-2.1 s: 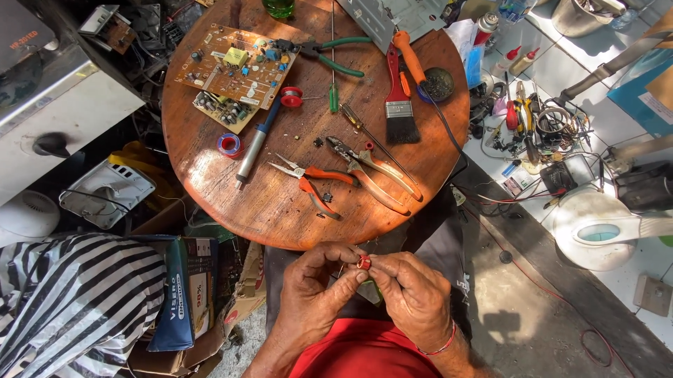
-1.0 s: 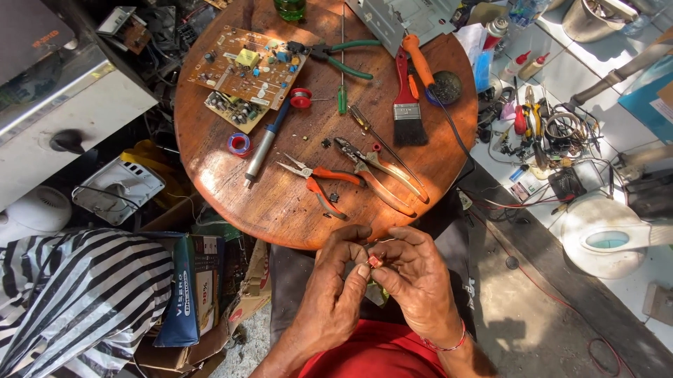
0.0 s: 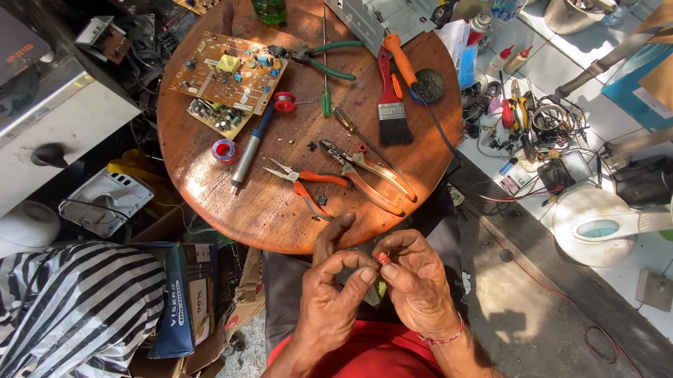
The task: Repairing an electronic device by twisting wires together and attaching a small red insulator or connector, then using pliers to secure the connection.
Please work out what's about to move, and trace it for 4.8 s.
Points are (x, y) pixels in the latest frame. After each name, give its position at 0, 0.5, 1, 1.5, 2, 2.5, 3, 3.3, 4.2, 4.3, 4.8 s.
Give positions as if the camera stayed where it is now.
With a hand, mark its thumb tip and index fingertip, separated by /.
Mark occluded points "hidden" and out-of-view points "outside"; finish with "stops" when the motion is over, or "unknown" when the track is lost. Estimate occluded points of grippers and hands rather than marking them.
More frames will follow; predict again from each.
small red ring core with copper wire: (383, 258) (388, 254) (385, 267) (377, 270) (375, 271) (359, 260) (359, 256) (363, 254) (289, 250) (285, 250) (278, 235)
orange-handled needle-nose pliers: (299, 180) (299, 180) (299, 180) (299, 180) (299, 180) (299, 180) (299, 180) (299, 180) (297, 181) (304, 186) (346, 224)
left hand: (370, 269)/(374, 272) (364, 268)/(366, 281) (368, 273)/(360, 288) (361, 274)/(360, 277) (360, 276)/(362, 276) (351, 270)/(355, 267) (341, 250)/(339, 251) (331, 259)/(327, 244) (299, 259)/(289, 240) (293, 257)/(285, 238) (282, 245)/(272, 226)
right hand: (386, 268)/(387, 248) (392, 262)/(391, 241) (387, 277)/(391, 255) (376, 277)/(373, 262) (369, 280)/(371, 263) (362, 260)/(360, 253) (357, 270)/(358, 250) (358, 265)/(360, 249) (306, 213)/(314, 172) (320, 203)/(320, 177) (353, 238)/(346, 210)

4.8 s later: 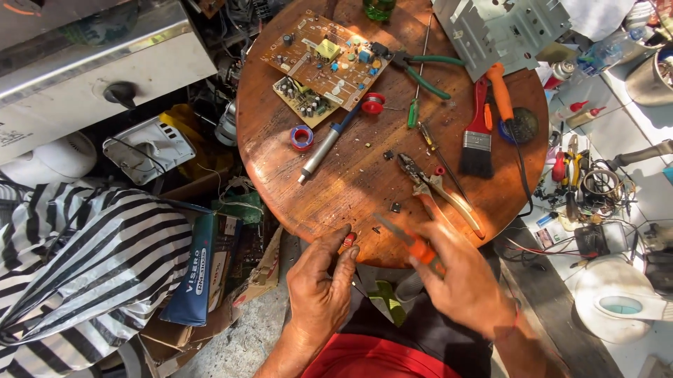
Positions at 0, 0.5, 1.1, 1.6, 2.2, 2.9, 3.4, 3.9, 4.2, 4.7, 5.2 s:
small red ring core with copper wire: (349, 240) (366, 252) (366, 256) (359, 256) (359, 248) (369, 254) (367, 258) (381, 271) (385, 281) (391, 275) (406, 274)
orange-handled needle-nose pliers: (419, 248) (423, 258) (424, 278) (365, 186) stops
combination pliers with faded orange handles: (427, 186) (427, 186) (427, 186) (427, 186) (435, 185) (411, 275) (405, 286) (428, 203) stops
left hand: (353, 253)/(344, 230) (373, 261)/(364, 240) (369, 264)/(365, 243) (365, 268)/(362, 252) (367, 254)/(361, 238) (370, 262)/(367, 243) (368, 265)/(363, 245) (390, 282)/(383, 260) (394, 298)/(389, 273) (393, 288)/(396, 270) (402, 282)/(402, 257)
right hand: (413, 260)/(411, 230) (455, 279)/(434, 233) (436, 303)/(422, 256) (361, 205)/(373, 180) (439, 216)/(447, 192) (432, 324)/(447, 262) (425, 325)/(423, 272) (426, 242)/(442, 203) (428, 232)/(430, 212) (427, 304)/(425, 300) (440, 296)/(456, 296)

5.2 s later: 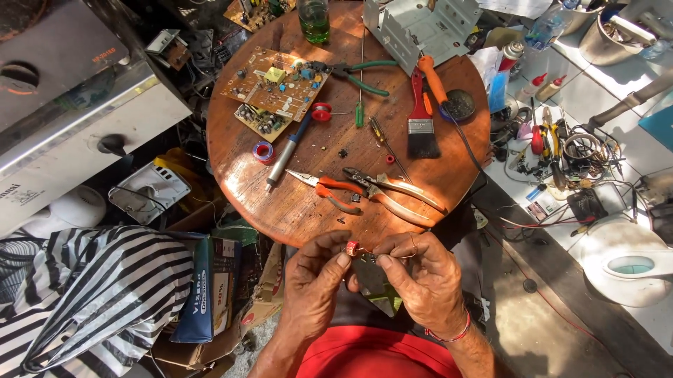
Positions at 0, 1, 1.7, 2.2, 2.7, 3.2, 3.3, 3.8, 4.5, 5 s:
small red ring core with copper wire: (352, 248) (370, 263) (370, 258) (377, 259) (386, 249) (384, 253) (384, 254) (390, 262) (377, 265) (376, 273)
left hand: (349, 254)/(352, 236) (363, 269)/(371, 260) (355, 265)/(355, 268) (351, 254)/(356, 269) (376, 266)/(379, 259) (379, 264)/(374, 269) (380, 268)/(372, 271) (369, 266)/(368, 265) (377, 270)/(385, 262) (375, 274)/(384, 277)
right hand: (383, 261)/(396, 258) (372, 275)/(369, 250) (368, 266)/(366, 253) (372, 271)/(374, 255) (384, 251)/(388, 244) (388, 263)/(385, 250) (389, 265)/(386, 252) (394, 272)/(388, 257) (378, 274)/(384, 270) (380, 288)/(384, 284)

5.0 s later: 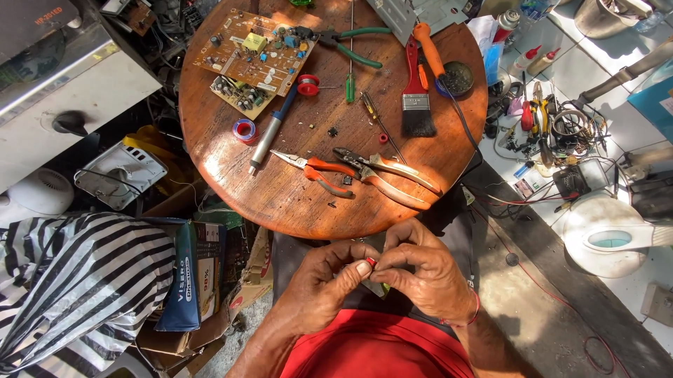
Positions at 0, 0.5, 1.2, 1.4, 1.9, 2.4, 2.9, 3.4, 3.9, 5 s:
small red ring core with copper wire: (370, 261) (372, 254) (367, 254) (359, 249) (360, 249) (348, 245) (350, 245) (363, 260) (363, 256) (354, 246)
left hand: (369, 264)/(378, 265) (365, 251)/(381, 247) (376, 259)/(370, 235) (369, 261)/(370, 238) (364, 254)/(363, 233) (359, 253)/(356, 239) (356, 256)/(352, 241) (368, 274)/(365, 259) (370, 270)/(365, 255) (361, 255)/(352, 244)
right hand: (374, 276)/(377, 272) (382, 259)/(390, 256) (376, 255)/(375, 248) (405, 258)/(395, 256) (373, 261)/(366, 254) (426, 217)/(412, 227) (369, 259)/(359, 248) (368, 267)/(385, 247) (373, 264)/(386, 244) (406, 294)/(400, 284)

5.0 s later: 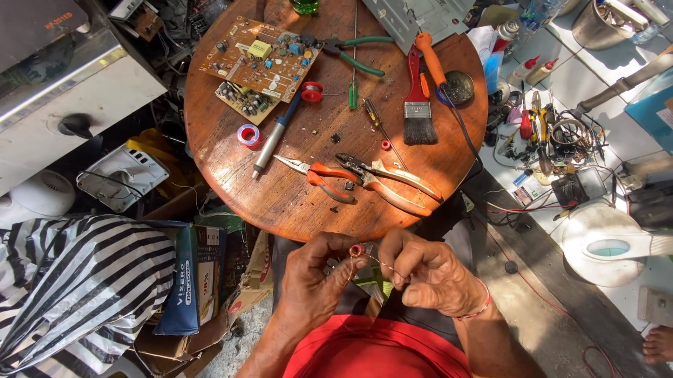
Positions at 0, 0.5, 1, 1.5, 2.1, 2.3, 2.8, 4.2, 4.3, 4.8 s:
small red ring core with copper wire: (356, 250) (342, 239) (351, 248) (361, 258) (353, 250) (355, 253) (353, 261) (345, 187) (355, 190) (374, 219)
left hand: (363, 259)/(354, 248) (351, 246)/(342, 236) (353, 258)/(353, 239) (366, 268)/(366, 249) (362, 260)/(354, 247) (364, 265)/(354, 252) (360, 271)/(346, 264) (336, 184)/(347, 191) (347, 191)/(350, 198) (376, 225)/(377, 210)
right hand: (408, 298)/(402, 288) (416, 271)/(407, 274) (375, 256)/(370, 248) (373, 264)/(370, 259) (425, 261)/(415, 244) (372, 265)/(358, 253) (363, 264)/(363, 263) (441, 235)/(427, 233) (447, 229)/(434, 223) (413, 251)/(415, 215)

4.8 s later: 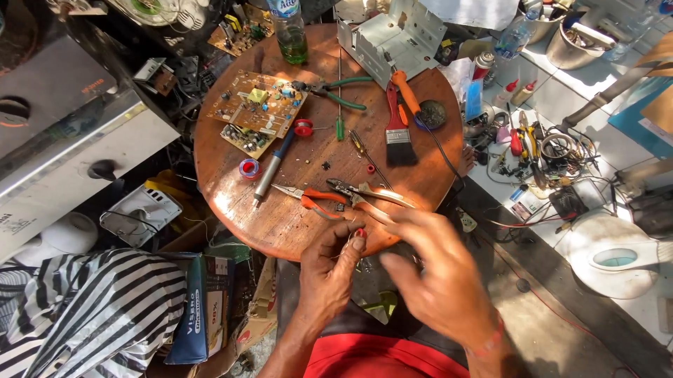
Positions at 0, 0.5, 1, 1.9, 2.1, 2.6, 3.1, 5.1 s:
small red ring core with copper wire: (359, 233) (356, 253) (375, 255) (355, 315) (361, 311) (376, 319) (439, 280) hidden
left hand: (359, 238)/(362, 226) (352, 259)/(356, 244) (371, 262)/(370, 248) (340, 319)/(351, 317) (350, 315)/(357, 308) (353, 337)/(350, 285) (407, 300)/(409, 267) unknown
right hand: (387, 257)/(388, 225) (372, 253)/(367, 254) (386, 255)/(381, 259) (362, 318)/(365, 291) (358, 326)/(360, 300) (376, 320)/(381, 313) (437, 281)/(444, 279) (449, 207)/(408, 211)

